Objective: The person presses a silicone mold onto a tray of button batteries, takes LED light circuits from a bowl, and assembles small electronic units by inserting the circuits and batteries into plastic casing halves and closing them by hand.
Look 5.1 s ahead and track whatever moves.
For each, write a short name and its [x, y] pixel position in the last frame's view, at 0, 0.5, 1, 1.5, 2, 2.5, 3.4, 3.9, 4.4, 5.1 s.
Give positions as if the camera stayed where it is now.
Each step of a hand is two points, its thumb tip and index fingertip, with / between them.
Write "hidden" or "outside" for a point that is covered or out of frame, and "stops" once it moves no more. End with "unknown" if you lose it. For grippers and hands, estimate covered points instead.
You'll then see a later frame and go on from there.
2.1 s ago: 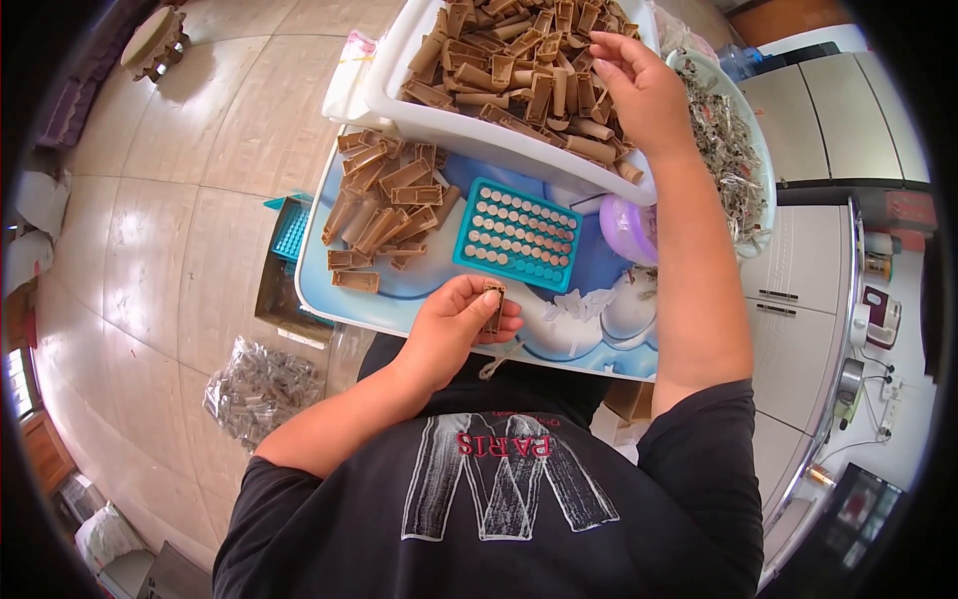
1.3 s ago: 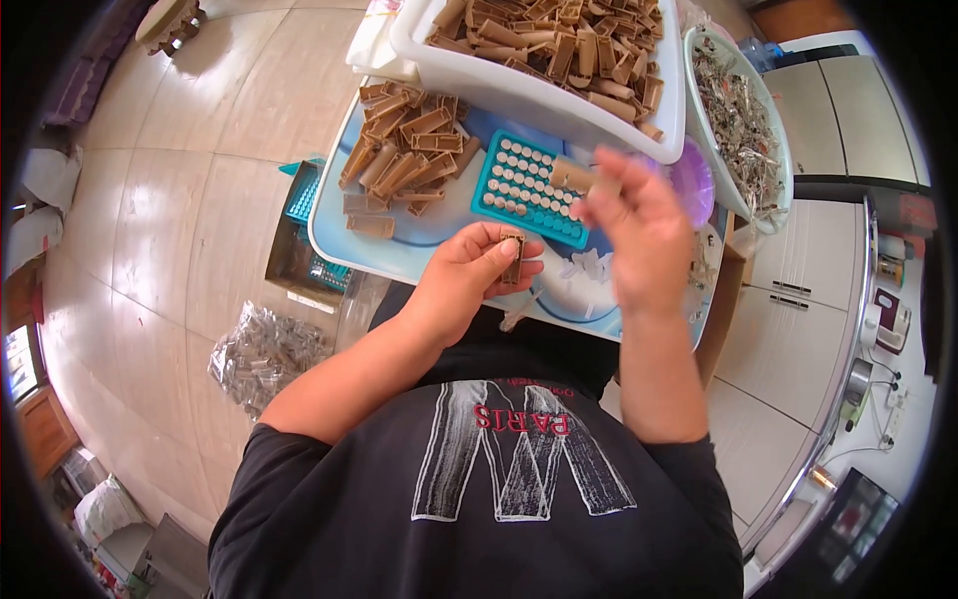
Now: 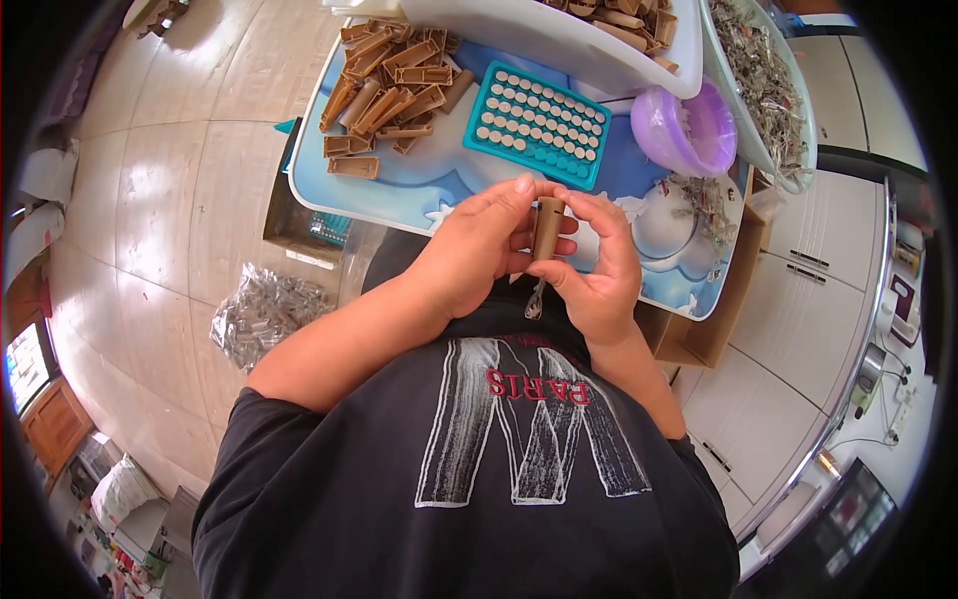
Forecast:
brown plastic casing base half: [540, 229] [550, 246] [584, 254] [547, 256] [535, 233] [531, 227] [533, 227] [537, 227] [536, 226] hidden
brown plastic casing cover half: [548, 229] [554, 241] [588, 248] [551, 251] [533, 230] [529, 224] [530, 226] [534, 224] [533, 223] hidden
LED wire light circuit: [534, 301] [526, 305] [517, 308] [510, 311] [501, 284] [505, 287] [506, 281] [507, 282] [507, 277] [338, 136]
small translucent plastic pull tab: hidden hidden hidden hidden [590, 201] [578, 219] [549, 216] [550, 214] hidden hidden
left hand: [520, 175]/[563, 194] [558, 262]/[555, 185] [570, 269]/[568, 242] [549, 239]/[562, 225] [533, 202]/[553, 203] [521, 195]/[548, 197] [524, 197]/[555, 197] [529, 195]/[555, 194] [529, 195]/[554, 196] [373, 115]/[365, 98]
right hand: [526, 267]/[571, 201] [553, 259]/[581, 204] [611, 260]/[602, 232] [615, 231]/[622, 215] [592, 213]/[606, 205] [589, 222]/[600, 215] [549, 222]/[561, 208] [551, 212]/[564, 212] [552, 218]/[563, 209] [781, 323]/[774, 306]

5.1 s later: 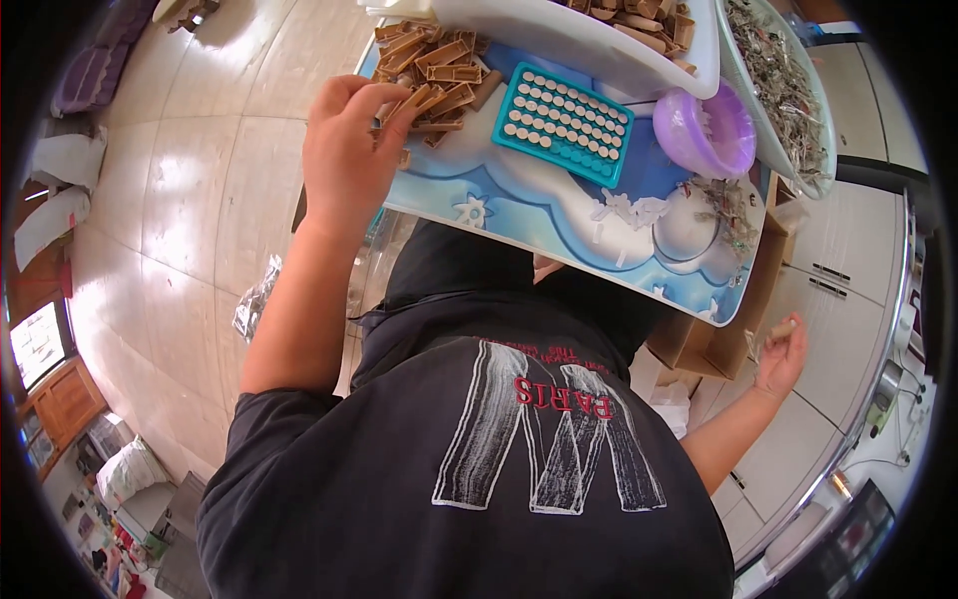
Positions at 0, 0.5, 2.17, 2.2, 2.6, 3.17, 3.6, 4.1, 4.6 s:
brown plastic casing base half: hidden hidden [560, 223] [559, 223] [558, 236] [561, 220] [568, 231] [563, 244] [570, 233]
LED wire light circuit: hidden hidden [745, 235] [756, 235] [686, 319] [551, 297] [570, 292] [556, 303] [532, 311]
left hand: [410, 108]/[402, 92] [458, 117]/[456, 100] [562, 209]/[573, 197] [562, 210]/[573, 197] [569, 203]/[590, 202] [572, 215]/[573, 224] [584, 225]/[579, 235] [587, 248]/[578, 256] [562, 199]/[590, 193]
right hand: [803, 337]/[796, 319] [779, 321]/[784, 319] [755, 209]/[752, 214] [766, 210]/[761, 213] [710, 247]/[697, 252] [583, 256]/[576, 252] [594, 249]/[602, 235] [604, 244]/[608, 235] [585, 230]/[593, 222]

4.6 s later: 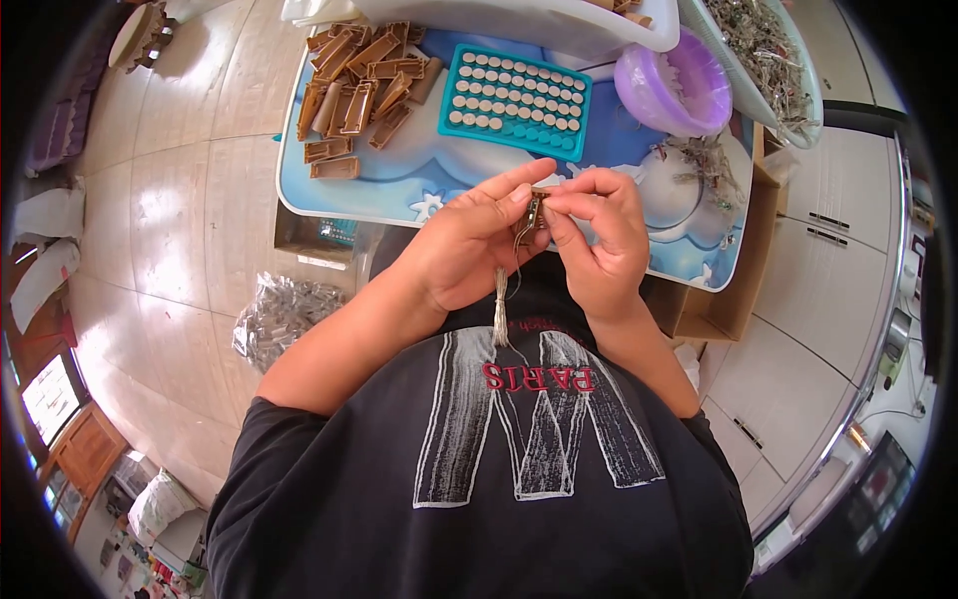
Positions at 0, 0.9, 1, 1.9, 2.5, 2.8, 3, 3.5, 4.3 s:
brown plastic casing base half: [531, 216] [527, 219] [523, 223] [504, 181] [512, 185] [515, 190] [514, 188] [511, 198] [504, 184]
LED wire light circuit: [501, 304] [509, 297] [509, 297] [505, 281] [506, 267] [511, 267] [510, 270] [504, 260] [501, 251]
left hand: [516, 182]/[549, 170] [529, 195]/[553, 189] [527, 196]/[550, 192] [488, 154]/[500, 144] [500, 160]/[510, 150] [502, 162]/[518, 151] [502, 162]/[518, 151] [501, 172]/[516, 162] [495, 157]/[513, 154]
right hand: [547, 211]/[552, 202] [547, 211]/[553, 199] [545, 208]/[553, 197] [534, 288]/[533, 282] [524, 237]/[538, 231] [534, 234]/[542, 225] [530, 230]/[529, 215] [520, 230]/[521, 204] [579, 139]/[585, 129]

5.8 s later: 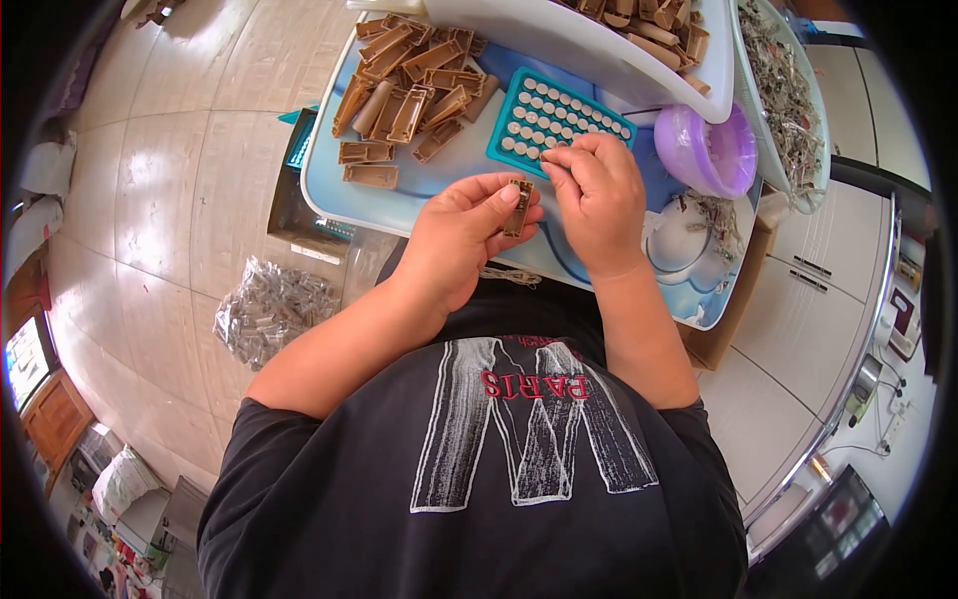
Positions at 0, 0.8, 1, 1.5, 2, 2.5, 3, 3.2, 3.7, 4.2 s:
brown plastic casing base half: [516, 208] [517, 211] [519, 210] [521, 211] [515, 209] [518, 205] [514, 211] [508, 213] [426, 268] [484, 230]
LED wire light circuit: [512, 276] [510, 276] [511, 275] [512, 276] [512, 275] [513, 276] [514, 276] [506, 271] [497, 280] [487, 289]
silver button battery: [543, 156] [525, 190] [529, 194] [531, 191] [526, 190] [522, 190] hidden hidden hidden [491, 211]
silver button battery: [533, 151] [533, 151] [533, 151] [533, 151] [533, 151] [535, 154] [521, 199] [516, 202] [503, 212] [489, 222]
brown plastic casing cover half: [370, 175] [370, 175] [370, 175] [370, 175] [370, 175] [370, 175] [370, 175] [370, 175] [371, 171] [563, 248]
left hand: [513, 183]/[525, 185] [514, 184]/[527, 183] [515, 184]/[527, 185] [512, 185]/[528, 186] [511, 183]/[523, 181] [509, 182]/[528, 181] [510, 182]/[522, 183] [502, 179]/[515, 183] [420, 241]/[443, 233] [475, 198]/[498, 189]
right hand: [548, 167]/[553, 156] [536, 196]/[547, 189] [534, 202]/[544, 195] [535, 200]/[547, 196] [532, 208]/[529, 190] [546, 169]/[548, 157] [527, 199]/[534, 188] [524, 209]/[521, 189] [422, 197]/[404, 179] [570, 232]/[567, 213]

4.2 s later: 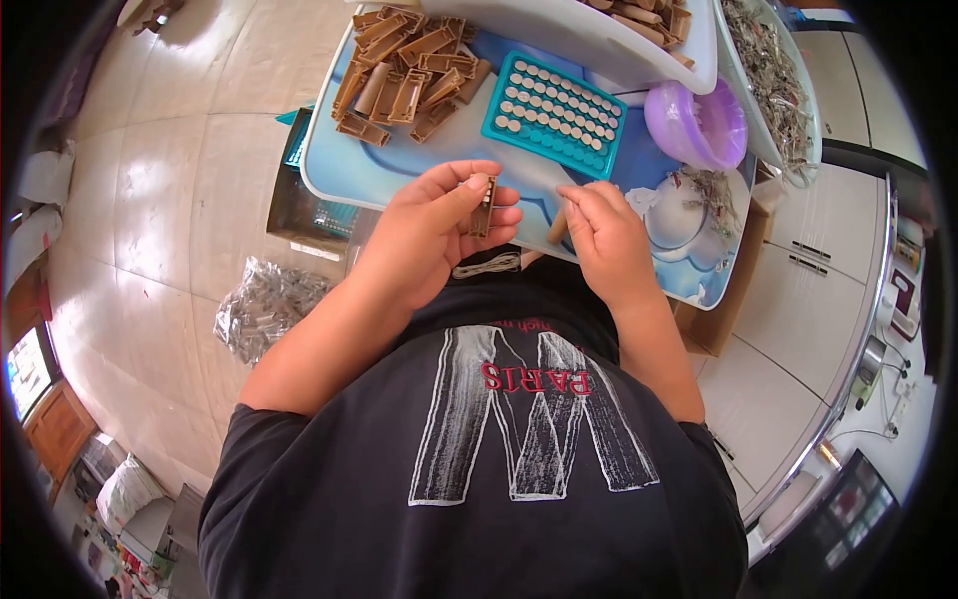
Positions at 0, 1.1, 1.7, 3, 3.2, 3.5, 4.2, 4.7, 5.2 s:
brown plastic casing base half: [482, 207] [531, 217] [549, 231] [541, 235] [542, 234] [541, 231] [541, 227] [541, 221] [540, 215]
LED wire light circuit: [486, 265] [514, 270] hidden [523, 283] [529, 284] [528, 273] [530, 269] [534, 265] [538, 262]
brown plastic casing cover half: [560, 222] [542, 220] [555, 228] [542, 232] [543, 231] [542, 228] [542, 224] [541, 219] [540, 213]
small translucent plastic pull tab: hidden hidden hidden hidden hidden hidden [591, 233] [610, 229] [566, 205]
left hand: [472, 175]/[494, 168] [522, 190]/[554, 185] [557, 241]/[559, 196] [538, 207]/[555, 207] [538, 202]/[560, 209] [537, 200]/[559, 205] [537, 196]/[557, 201] unknown
right hand: [566, 210]/[562, 190] [516, 259]/[578, 160] [552, 245]/[568, 197] [594, 237]/[602, 215] [585, 234]/[595, 214] [586, 233]/[599, 216] [589, 233]/[600, 220] [603, 227]/[619, 222] [577, 210]/[589, 204]

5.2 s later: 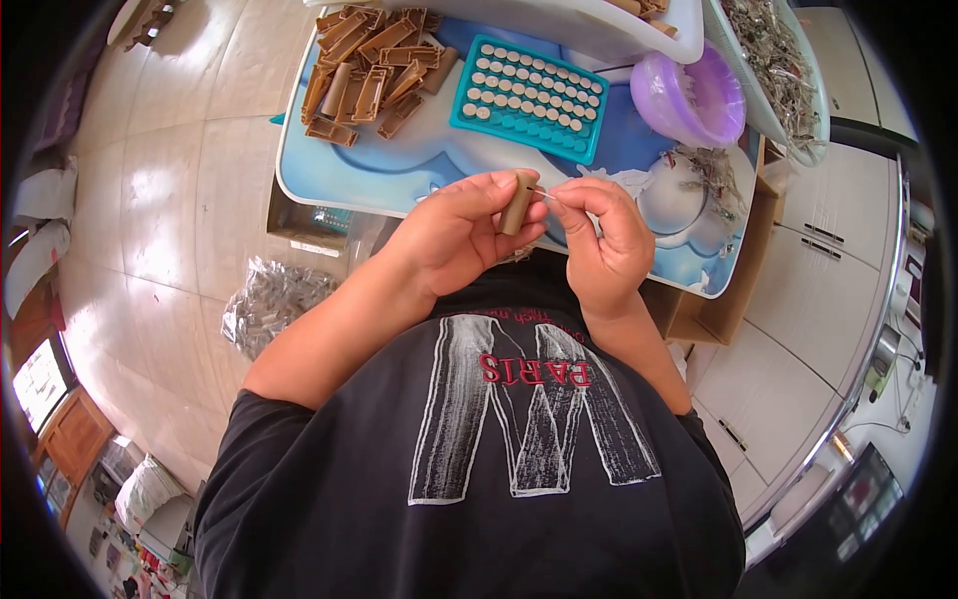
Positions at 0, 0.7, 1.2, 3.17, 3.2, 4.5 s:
brown plastic casing base half: [518, 205] [523, 208] [522, 207] [560, 258] [559, 259] [561, 275]
brown plastic casing cover half: [515, 204] [520, 206] [519, 206] [562, 254] [561, 254] [562, 272]
left hand: [504, 174]/[535, 178] [505, 177]/[541, 179] [507, 178]/[543, 181] [535, 264]/[550, 242] [535, 267]/[548, 244] [541, 278]/[563, 258]
right hand: [555, 198]/[567, 191] [544, 195]/[555, 193] [541, 198]/[550, 191] [548, 263]/[562, 235] [548, 263]/[560, 237] [550, 285]/[542, 261]

